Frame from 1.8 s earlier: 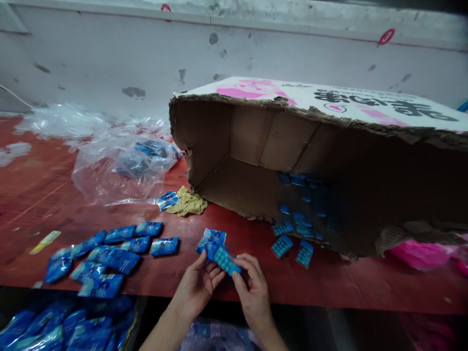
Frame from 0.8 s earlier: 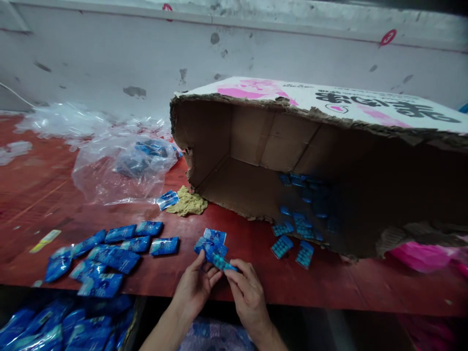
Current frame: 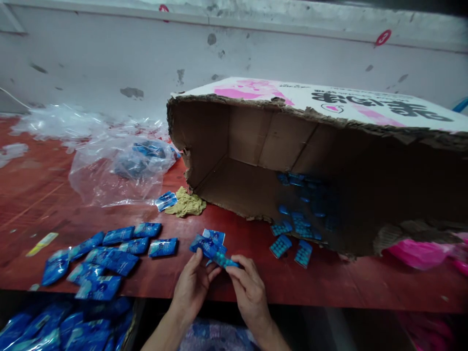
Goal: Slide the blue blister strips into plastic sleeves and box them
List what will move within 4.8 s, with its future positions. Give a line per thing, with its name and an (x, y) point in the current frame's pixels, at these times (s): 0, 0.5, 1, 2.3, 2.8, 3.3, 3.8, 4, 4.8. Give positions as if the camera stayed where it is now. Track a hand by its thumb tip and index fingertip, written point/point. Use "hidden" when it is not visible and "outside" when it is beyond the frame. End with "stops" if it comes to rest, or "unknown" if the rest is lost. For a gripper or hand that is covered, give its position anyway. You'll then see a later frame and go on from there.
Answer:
blue blister strip: (224, 260) (220, 274) hidden hidden hidden hidden hidden hidden hidden
blue printed plastic sleeve: (205, 248) (212, 259) (217, 261) (217, 263) (215, 267) (218, 265) (218, 270) (218, 270) (181, 253)
left hand: (207, 250)/(210, 249) (215, 254)/(215, 258) (220, 260)/(225, 260) (220, 260)/(228, 262) (212, 257)/(211, 255) (215, 257)/(218, 253) (216, 267)/(226, 260) (220, 266)/(226, 260) unknown
right hand: (235, 273)/(224, 270) (225, 281)/(223, 269) (224, 278)/(227, 260) (223, 280)/(226, 253) (219, 283)/(222, 257) (221, 281)/(226, 254) (218, 295)/(227, 253) (220, 291)/(226, 251) (227, 260)/(223, 248)

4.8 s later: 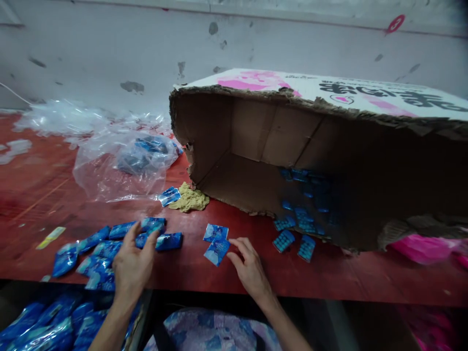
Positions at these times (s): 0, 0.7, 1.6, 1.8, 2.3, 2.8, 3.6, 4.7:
blue printed plastic sleeve: (188, 246) (156, 230) stops
right hand: (231, 254)/(227, 243) (224, 250)/(220, 248) (212, 237)/(212, 230) (196, 213)/(199, 202) (214, 235)/(209, 231) (225, 246)/(221, 249) (222, 249)/(221, 245) (224, 248)/(223, 257)

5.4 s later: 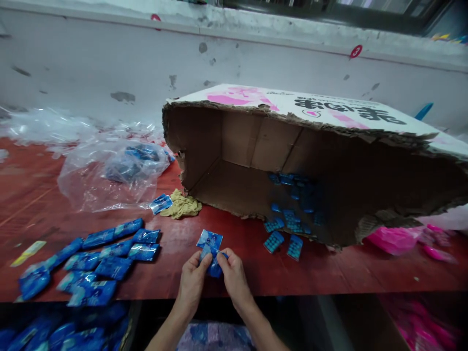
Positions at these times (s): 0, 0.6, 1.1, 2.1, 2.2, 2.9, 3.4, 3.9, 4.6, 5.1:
blue blister strip: (273, 242) (273, 242) (273, 242) (273, 242) (273, 242) (272, 242) (257, 246) (244, 253) (227, 266) (227, 266)
left hand: (212, 254)/(213, 256) (210, 252)/(209, 261) (209, 251)/(210, 260) (213, 256)/(215, 262) (214, 256)/(216, 263) (207, 256)/(207, 264) (200, 256)/(202, 262) (202, 256)/(204, 263) (202, 254)/(203, 261) (202, 252)/(203, 260)
right hand: (218, 253)/(218, 263) (222, 251)/(223, 264) (228, 245)/(219, 259) (222, 262)/(222, 249) (224, 261)/(224, 247) (273, 247)/(266, 234) (257, 251)/(253, 238) (240, 257)/(238, 248) (226, 270)/(222, 253) (226, 271)/(221, 253)

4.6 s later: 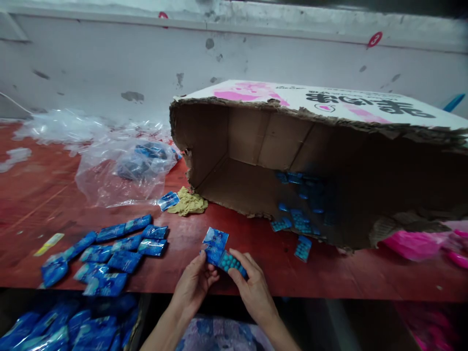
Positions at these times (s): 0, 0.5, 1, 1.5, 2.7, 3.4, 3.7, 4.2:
blue printed plastic sleeve: (213, 255) (213, 254) (215, 255) (212, 262) (220, 274) (220, 265) (218, 263) (140, 226)
blue blister strip: (233, 264) (233, 264) (233, 264) (223, 273) hidden hidden hidden hidden
left hand: (208, 251)/(209, 258) (208, 250)/(209, 257) (209, 251)/(209, 255) (216, 255)/(216, 257) (220, 271)/(228, 262) (220, 262)/(228, 257) (221, 264)/(229, 262) (146, 234)/(123, 224)
right hand: (232, 269)/(228, 252) (232, 269)/(227, 251) (231, 269)/(228, 250) (224, 277)/(219, 258) (219, 301)/(225, 248) (229, 278)/(227, 246) (224, 276)/(224, 249) (224, 245)/(222, 235)

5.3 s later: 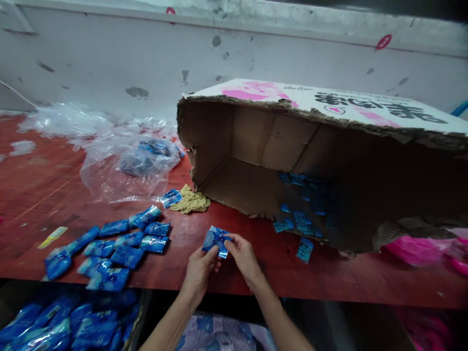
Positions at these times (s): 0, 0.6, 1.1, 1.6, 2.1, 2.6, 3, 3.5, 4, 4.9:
blue printed plastic sleeve: (215, 242) (215, 243) (213, 246) (220, 241) (223, 244) (224, 246) (223, 245) (224, 248) (226, 247) (219, 251)
blue blister strip: (284, 225) (284, 225) (284, 225) (284, 225) (284, 225) (284, 225) (284, 225) (284, 225) (284, 225) (275, 231)
left hand: (220, 246)/(217, 251) (218, 248)/(217, 254) (218, 248)/(215, 253) (224, 242)/(221, 244) (228, 242)/(225, 243) (230, 244)/(227, 247) (228, 244)/(226, 248) (224, 247)/(221, 249) (224, 247)/(224, 253) (213, 248)/(215, 255)
right hand: (224, 241)/(222, 236) (229, 232)/(225, 244) (235, 237)/(233, 226) (235, 233)/(232, 231) (229, 241)/(227, 245) (233, 244)/(229, 250) (232, 244)/(229, 253) (233, 242)/(230, 249) (234, 237)/(233, 251) (273, 235)/(269, 227)

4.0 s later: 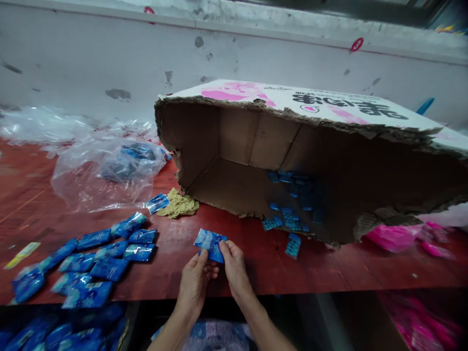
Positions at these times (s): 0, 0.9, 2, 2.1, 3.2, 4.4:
blue printed plastic sleeve: (213, 251) (206, 254) (203, 254) (203, 255) (199, 256) (208, 261)
blue blister strip: (272, 223) (264, 230) (221, 258) (220, 257) (212, 264) hidden
left hand: (211, 251)/(212, 256) (201, 252)/(203, 259) (197, 252)/(200, 259) (197, 251)/(199, 258) (204, 253)/(203, 254) (208, 257)/(218, 253)
right hand: (221, 240)/(221, 254) (262, 234)/(258, 226) (219, 263)/(218, 248) (217, 266)/(215, 250) (215, 271)/(208, 253) (218, 274)/(217, 243)

